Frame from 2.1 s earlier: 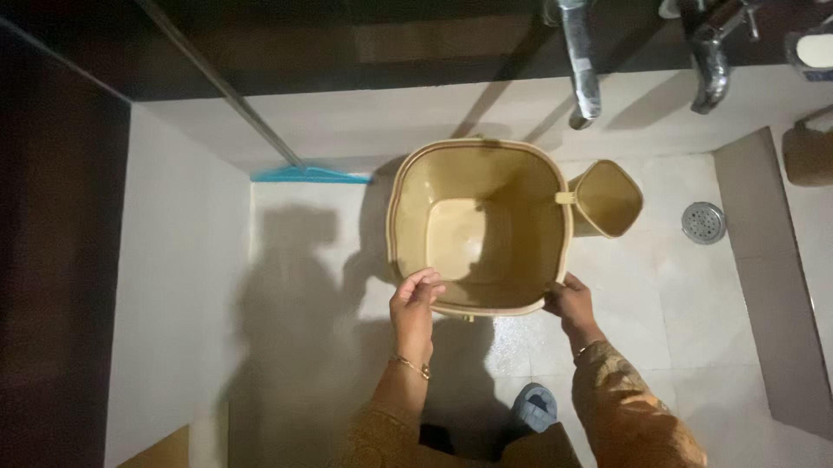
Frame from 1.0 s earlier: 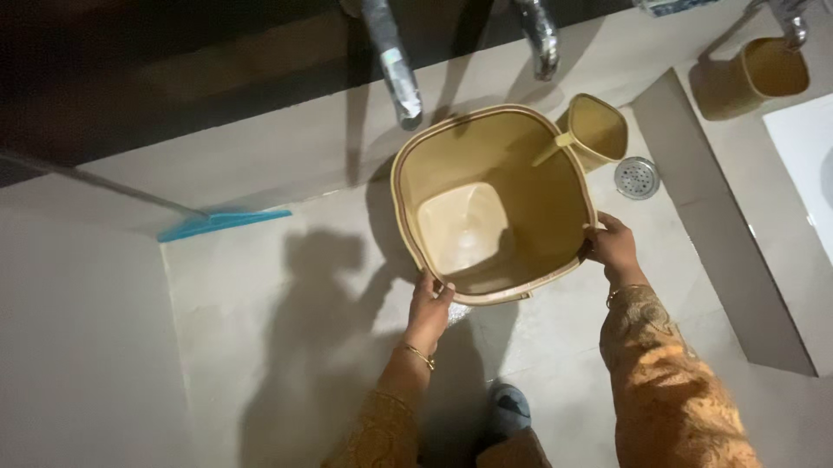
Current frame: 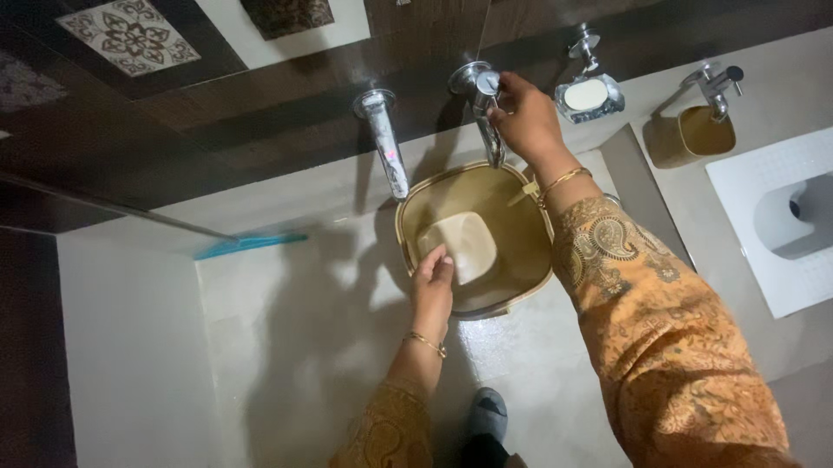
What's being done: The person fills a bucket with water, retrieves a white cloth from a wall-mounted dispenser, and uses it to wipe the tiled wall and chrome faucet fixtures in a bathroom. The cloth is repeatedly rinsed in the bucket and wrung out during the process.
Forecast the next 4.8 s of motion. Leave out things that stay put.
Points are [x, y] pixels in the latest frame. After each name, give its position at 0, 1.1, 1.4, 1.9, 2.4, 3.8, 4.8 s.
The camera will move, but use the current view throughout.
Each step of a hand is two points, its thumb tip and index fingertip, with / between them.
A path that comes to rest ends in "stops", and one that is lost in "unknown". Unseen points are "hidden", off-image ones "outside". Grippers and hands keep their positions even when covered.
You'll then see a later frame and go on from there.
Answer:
chrome tap with lever handle: [487, 91] [481, 103] [481, 103] [481, 103] [481, 103] [493, 108] [513, 131]
left hand: [449, 257]/[445, 245] [454, 247]/[454, 240] [450, 246]/[451, 239] [439, 235]/[446, 239] [444, 247]/[449, 245] [449, 244]/[448, 231] [455, 237]/[459, 232]
right hand: [492, 111]/[504, 70] [492, 176]/[486, 171] [499, 182]/[489, 180] [481, 195]/[473, 194] [458, 228]/[447, 227] [505, 139]/[519, 122] [491, 218]/[505, 180]

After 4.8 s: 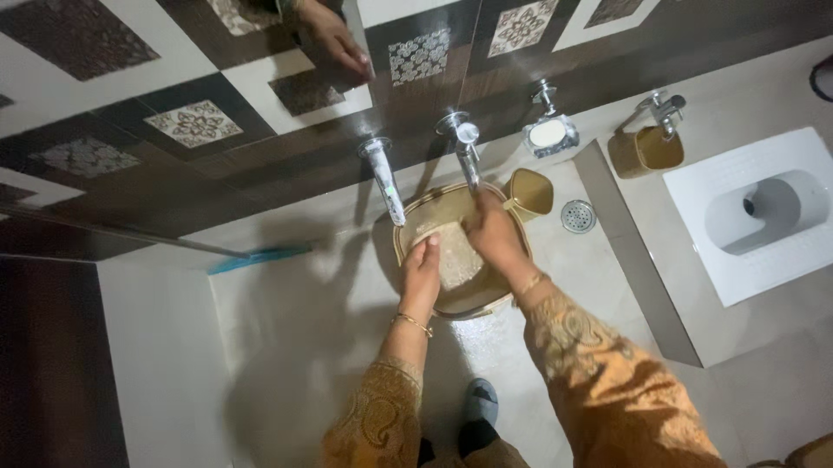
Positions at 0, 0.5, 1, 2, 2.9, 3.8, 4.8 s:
left hand: [433, 239]/[438, 235] [494, 275]/[492, 274] [515, 340]/[495, 344] outside/[634, 450] [619, 355]/[620, 324] outside/[10, 343] unknown
right hand: [465, 222]/[476, 188] [458, 295]/[446, 278] [460, 347]/[438, 313] [577, 385]/[546, 354] [682, 430]/[702, 388] [33, 344]/[24, 308] unknown

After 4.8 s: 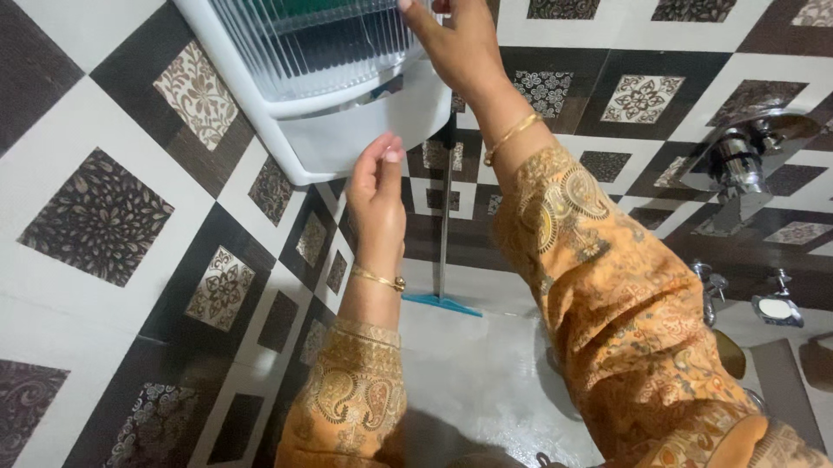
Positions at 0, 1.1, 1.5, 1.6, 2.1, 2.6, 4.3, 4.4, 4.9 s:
clear ribbed cabinet door: [325, 39] [167, 118] stops
green scrub brush: [312, 7] [312, 7] [312, 7] [312, 7] [312, 7] [312, 7] hidden outside outside
black container of white powder: [332, 45] [332, 45] [332, 45] [332, 45] [332, 45] [332, 45] [374, 41] [376, 35] [373, 19]
clear plastic lid: hidden hidden hidden [345, 5] [345, 5] [345, 5] [343, 10] [334, 7] outside
left hand: [392, 155]/[392, 140] [403, 133]/[398, 114] [365, 144]/[358, 126] [358, 152]/[350, 133] [352, 156]/[346, 140] [345, 159]/[333, 140] [378, 61]/[366, 31] [371, 54]/[358, 24] [371, 38]/[363, 4]
right hand: [402, 5]/outside [416, 28]/[411, 6] unknown

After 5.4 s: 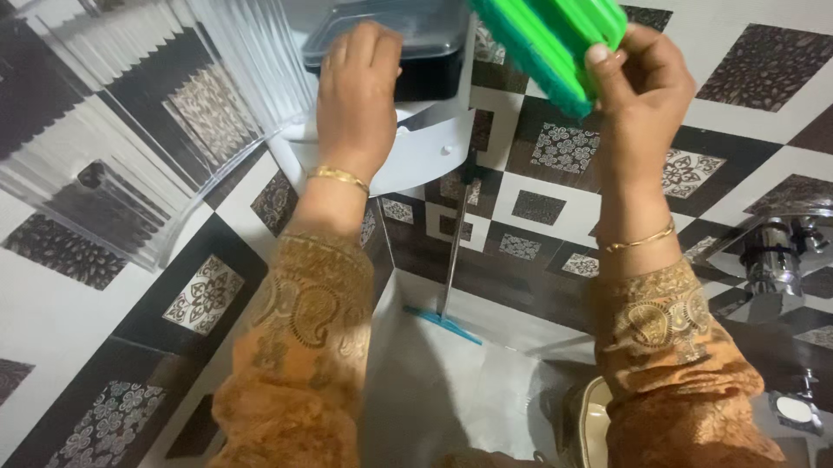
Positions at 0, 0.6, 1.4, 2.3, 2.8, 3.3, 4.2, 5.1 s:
green scrub brush: [549, 42] [425, 35] [348, 99] [348, 99] hidden hidden hidden hidden
black container of white powder: [393, 52] [357, 183] [424, 216] [439, 303] [472, 358] [518, 418] outside outside
clear plastic lid: [393, 29] [354, 178] [423, 211] [440, 299] [472, 360] [521, 422] outside outside
small black scoop: hidden [351, 191] [415, 219] [433, 292] [464, 339] [512, 392] [616, 460] hidden
left hand: [391, 66]/[397, 45] [361, 237]/[363, 218] [417, 263]/[423, 240] [387, 299]/[428, 272] [411, 330]/[456, 305] [459, 357]/[510, 344] [565, 423]/[608, 427] [607, 452]/outside
right hand: [598, 46]/[607, 36] [494, 19]/[501, 27] [489, 182]/[459, 166] [469, 319]/[488, 276] [465, 311]/[478, 269] [518, 341]/[511, 328] [632, 442]/[621, 412] [644, 422]/[670, 438]

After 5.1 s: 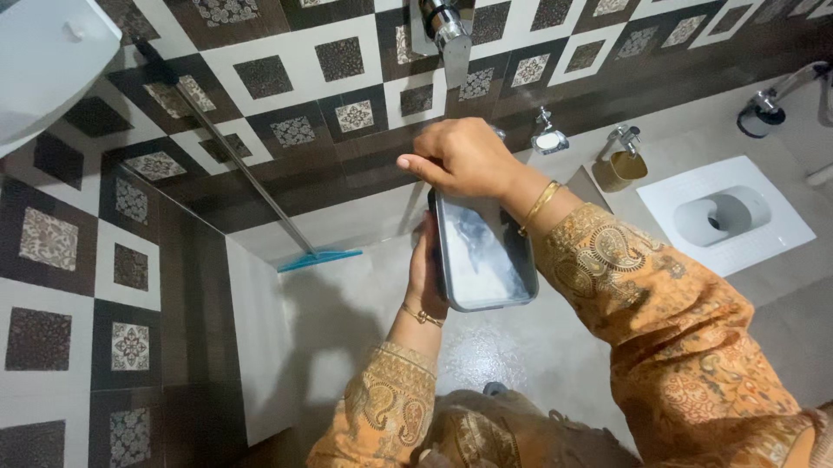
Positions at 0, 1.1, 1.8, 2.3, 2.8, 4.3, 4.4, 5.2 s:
black container of white powder: [482, 250] [492, 249] [483, 246] [478, 243] [475, 234] [457, 201] [464, 203] [516, 203]
clear plastic lid: [485, 247] [498, 246] [492, 241] [487, 237] [480, 228] [569, 144] [585, 136] [565, 146]
small black scoop: hidden [484, 233] [476, 227] [469, 225] [467, 222] [465, 198] [471, 198] [526, 199]
left hand: [425, 215]/[458, 207] [439, 215]/[473, 217] [431, 209]/[461, 207] [428, 209]/[458, 205] [421, 205]/[453, 195] [409, 192]/[438, 167] [416, 191]/[446, 166] [471, 171]/[505, 160]
right hand: [403, 164]/[435, 167] [434, 171]/[460, 170] [440, 163]/[468, 169] [440, 176]/[480, 178] [450, 179]/[467, 159] [643, 92]/[651, 114] [671, 90]/[668, 112] [589, 181]/[606, 170]

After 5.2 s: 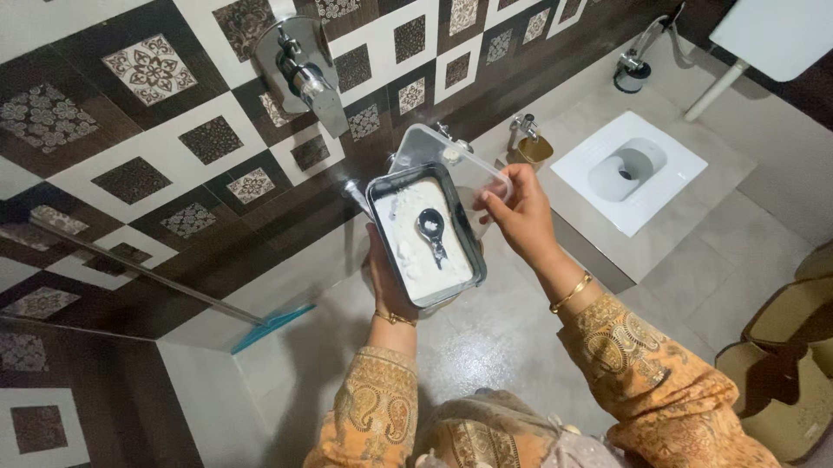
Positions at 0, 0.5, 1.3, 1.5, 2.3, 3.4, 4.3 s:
black container of white powder: [424, 237] [421, 235] [422, 236] [421, 238] [406, 244] [377, 256] [375, 257]
clear plastic lid: [452, 166] [439, 171] [427, 178] [425, 183] [395, 198] [367, 213] [391, 183]
small black scoop: [432, 230] [429, 229] [437, 210] [428, 222] [438, 208] [436, 185] [354, 254]
left hand: [367, 223]/[401, 197] [369, 224]/[398, 200] [378, 240]/[406, 216] [380, 243]/[406, 218] [363, 254]/[383, 228] [332, 273]/[353, 244] [320, 271]/[345, 234]
right hand: [484, 193]/[497, 178] [453, 234]/[455, 229] [453, 226]/[458, 217] [448, 232]/[449, 228] [458, 216]/[456, 216] [457, 192]/[455, 190] [427, 195]/[421, 184]

